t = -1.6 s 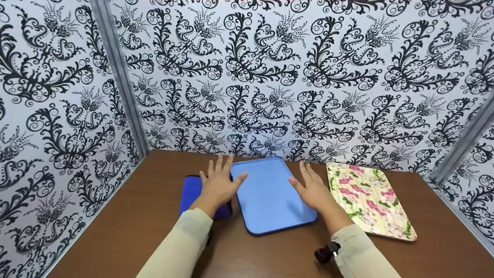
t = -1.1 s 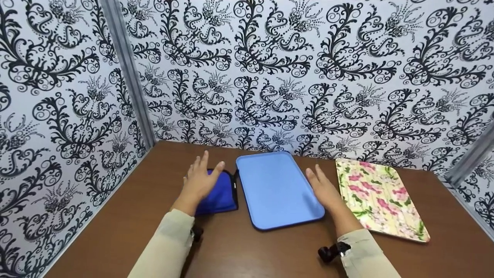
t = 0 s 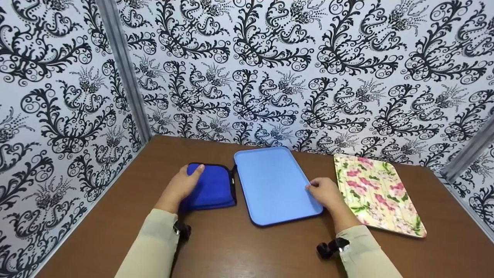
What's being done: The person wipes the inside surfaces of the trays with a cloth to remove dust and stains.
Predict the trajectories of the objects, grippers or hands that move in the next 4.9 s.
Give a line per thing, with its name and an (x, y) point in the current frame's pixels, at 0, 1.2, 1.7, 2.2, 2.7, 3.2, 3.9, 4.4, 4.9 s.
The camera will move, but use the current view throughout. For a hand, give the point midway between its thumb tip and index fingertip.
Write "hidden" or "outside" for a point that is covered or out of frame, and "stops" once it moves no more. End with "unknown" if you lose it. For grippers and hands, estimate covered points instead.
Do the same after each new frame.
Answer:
dark blue cloth with black trim: (210, 186) (209, 185) (211, 185) (212, 181) (208, 171) (218, 167) (237, 158) (235, 163) (241, 166)
light blue plastic tray: (276, 185) (275, 185) (275, 183) (277, 178) (272, 173) (267, 169) (269, 162) stops
left hand: (196, 167) (193, 177) (201, 176) (207, 171) (205, 162) (223, 161) (239, 171) (245, 177) (255, 180)
right hand: (309, 189) (309, 189) (304, 184) (307, 181) (303, 178) (300, 176) stops

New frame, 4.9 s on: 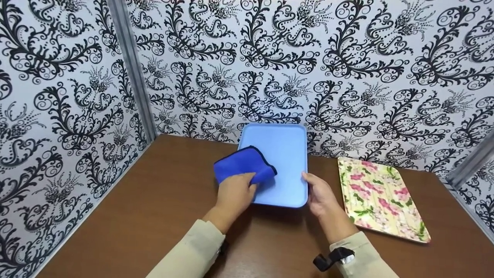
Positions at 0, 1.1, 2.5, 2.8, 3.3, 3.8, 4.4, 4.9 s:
dark blue cloth with black trim: (245, 166) (276, 179) (246, 165) (247, 168) (257, 168) (268, 176) (273, 181) (260, 175)
left hand: (258, 180) (288, 195) (250, 180) (252, 184) (265, 184) (276, 191) (278, 198) (263, 191)

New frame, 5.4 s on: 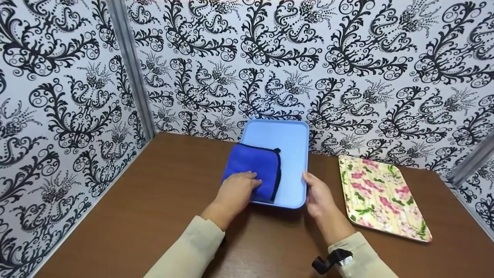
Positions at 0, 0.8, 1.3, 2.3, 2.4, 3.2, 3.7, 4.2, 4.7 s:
dark blue cloth with black trim: (253, 171) (255, 164) (265, 158) (276, 160) (276, 160) (256, 154) (253, 152) (255, 150) (262, 148)
left hand: (257, 186) (262, 178) (274, 172) (282, 175) (280, 174) (260, 166) (256, 165) (261, 162) (271, 164)

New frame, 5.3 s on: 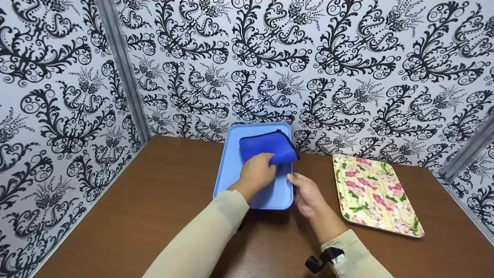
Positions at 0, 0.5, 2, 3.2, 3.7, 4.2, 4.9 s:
dark blue cloth with black trim: (267, 148) (263, 152) (238, 134) (267, 144) (249, 140) (234, 140) (251, 142)
left hand: (276, 161) (265, 166) (242, 148) (268, 157) (250, 151) (236, 151) (254, 153)

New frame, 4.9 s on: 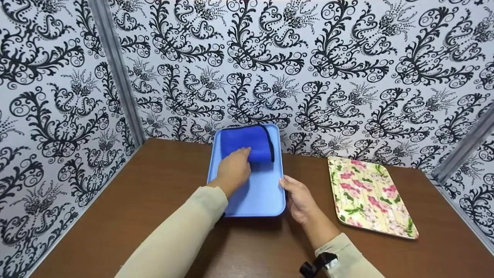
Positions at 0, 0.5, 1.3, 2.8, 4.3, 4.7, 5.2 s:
dark blue cloth with black trim: (246, 144) (260, 151) (244, 151) (256, 160) (250, 164) (262, 171) (259, 173)
light blue plastic tray: (246, 170) (247, 169) (248, 169) (251, 168) (256, 165) stops
left hand: (250, 156) (262, 163) (245, 162) (259, 174) (251, 178) (262, 185) (257, 188)
right hand: (279, 180) (279, 180) (279, 180) (282, 179) (287, 177) stops

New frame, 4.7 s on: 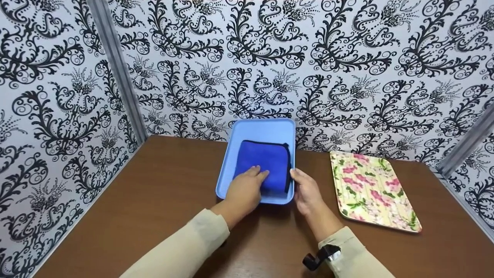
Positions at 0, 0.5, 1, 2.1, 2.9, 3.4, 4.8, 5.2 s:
dark blue cloth with black trim: (263, 166) (260, 168) (246, 164) (252, 177) (244, 181) (247, 172) stops
light blue plastic tray: (259, 160) (259, 159) (259, 160) (259, 161) (259, 166) (259, 169) (257, 176) (257, 176)
left hand: (264, 180) (259, 184) (246, 181) (252, 194) (242, 193) (237, 178) (235, 169) (236, 170)
right hand: (290, 171) (290, 171) (290, 172) (292, 172) (291, 176) (289, 178) (289, 188) (293, 185)

